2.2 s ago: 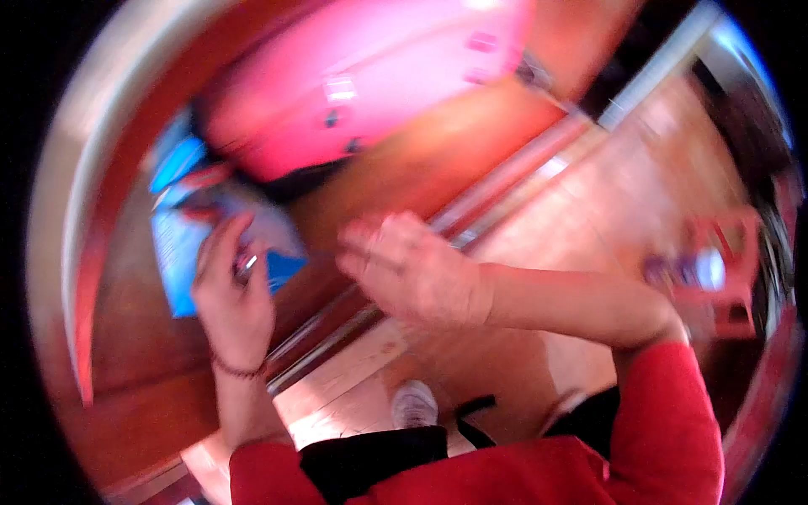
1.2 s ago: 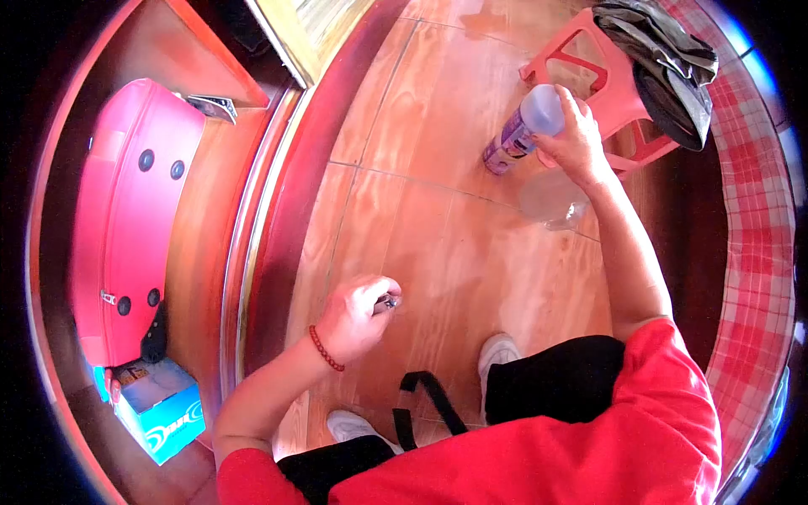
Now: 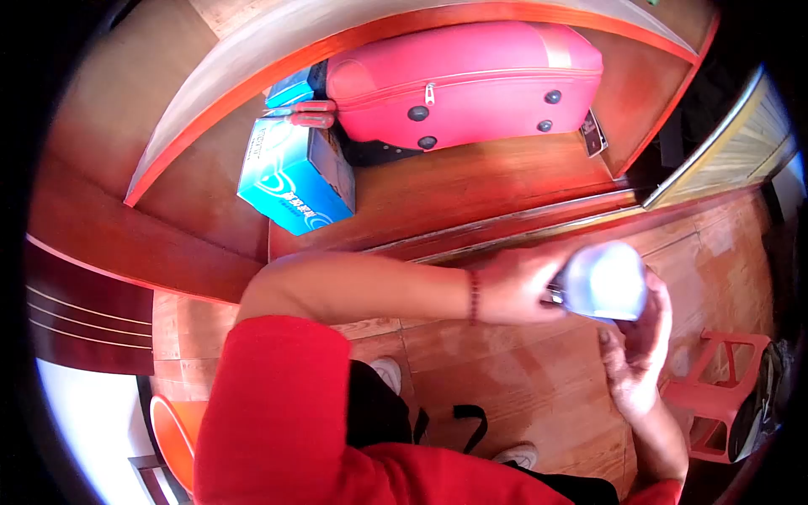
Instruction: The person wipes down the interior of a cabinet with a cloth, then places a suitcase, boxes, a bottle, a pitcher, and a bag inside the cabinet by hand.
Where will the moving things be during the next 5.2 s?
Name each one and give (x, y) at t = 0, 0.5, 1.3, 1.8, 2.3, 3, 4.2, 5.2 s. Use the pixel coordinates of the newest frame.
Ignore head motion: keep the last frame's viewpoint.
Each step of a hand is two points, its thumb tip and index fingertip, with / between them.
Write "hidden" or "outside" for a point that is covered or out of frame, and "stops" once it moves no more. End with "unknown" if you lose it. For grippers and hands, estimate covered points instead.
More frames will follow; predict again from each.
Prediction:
purple plastic bottle: (601, 284) (394, 152) (397, 162) (398, 150) stops
clear plastic pitcher: (666, 418) (666, 418) (666, 418) (666, 418) (673, 424) (591, 343) (315, 243) (454, 147)
metal nail clipper: (553, 295) (373, 180) (355, 186) (460, 288) (549, 382) (529, 331) hidden (436, 206)
left hand: (564, 310)/(592, 245) (397, 181)/(376, 139) (378, 184)/(364, 162) (468, 305)/(462, 302) (551, 395)/(556, 390) (540, 348)/(571, 295) (344, 280)/(340, 221) (450, 204)/(428, 162)
right hand: (608, 335)/(654, 275) (405, 165)/(403, 106) (479, 275)/(476, 241) (612, 443)/(606, 445) (642, 426)/(642, 425) (569, 399)/(569, 382) (369, 303)/(362, 277) (473, 174)/(465, 164)

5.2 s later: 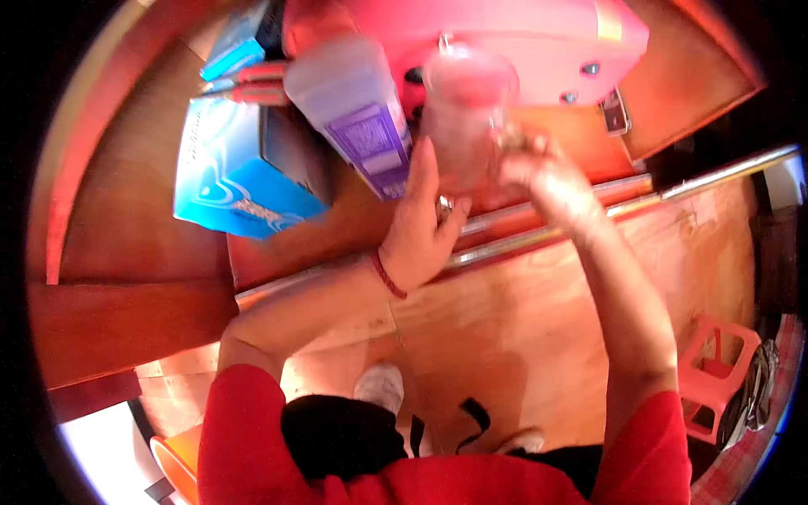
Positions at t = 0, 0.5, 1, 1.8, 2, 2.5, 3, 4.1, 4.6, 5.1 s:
metal nail clipper: (443, 206) (459, 319) (470, 369) (559, 302) (573, 293) (653, 253) (649, 250) (600, 265) (610, 339) (684, 502)
left hand: (462, 202)/(428, 143) (471, 325)/(477, 314) (476, 381)/(478, 369) (556, 312)/(566, 299) (574, 302)/(578, 287) (618, 192)/(614, 165) (642, 168)/(629, 163) (604, 221)/(613, 212) (592, 224)/(605, 212) outside/(693, 477)
right hand: (497, 165)/(481, 145) (515, 322)/(519, 305) (486, 420)/(490, 412) (540, 320)/(550, 283) (564, 310)/(559, 281) (651, 271)/(645, 237) (653, 266)/(647, 238) (590, 276)/(601, 257) (600, 355)/(606, 334) outside/(682, 495)

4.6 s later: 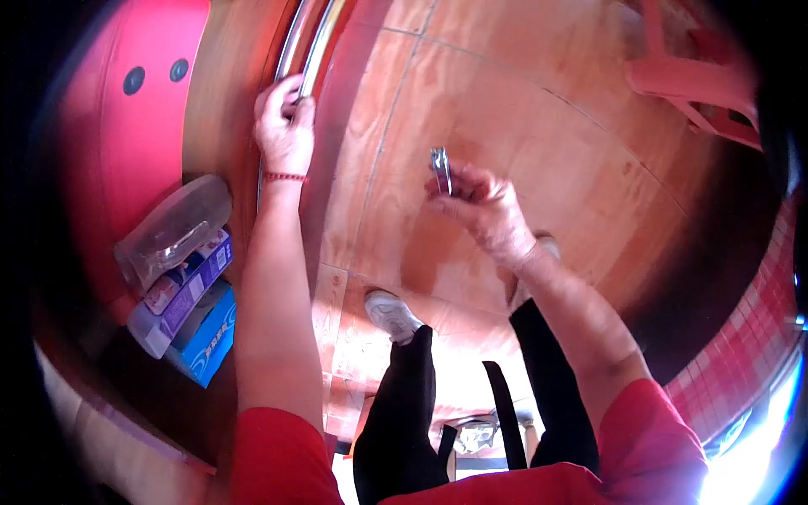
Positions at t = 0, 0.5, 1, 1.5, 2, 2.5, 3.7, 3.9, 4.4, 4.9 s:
olive-brown bag with dark trim: hidden hidden hidden hidden hidden hidden hidden hidden (771, 187) (366, 133)
left hand: (308, 101)/(300, 81) (618, 472)/(630, 407) unknown
right hand: (436, 206)/(433, 169) (595, 463)/(610, 433) unknown

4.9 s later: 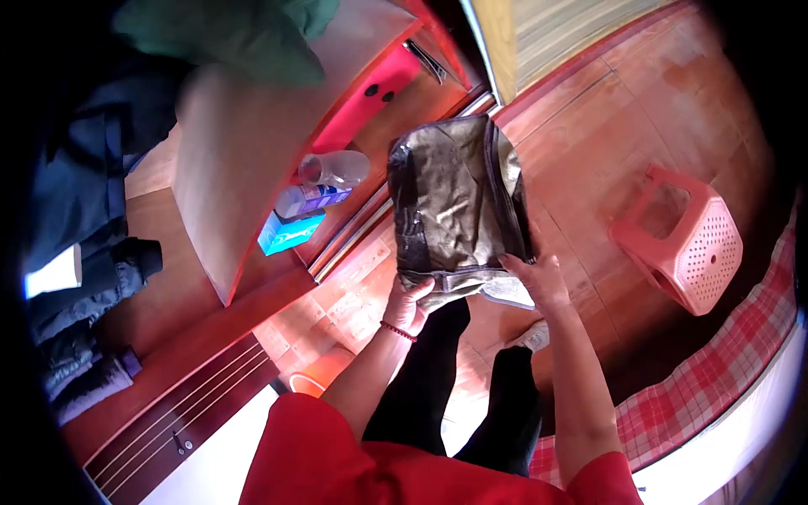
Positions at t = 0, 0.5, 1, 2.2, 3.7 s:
olive-brown bag with dark trim: (457, 208) (369, 154) (353, 140) (332, 138) hidden
left hand: (436, 281)/(432, 255) (350, 214)/(340, 202) (314, 179)/(307, 168) (297, 122)/(307, 115) (579, 424)/(575, 423)
right hand: (506, 257)/(519, 218) (408, 159)/(416, 121) (372, 124)/(415, 109) (331, 146)/(323, 122) (581, 479)/(571, 479)

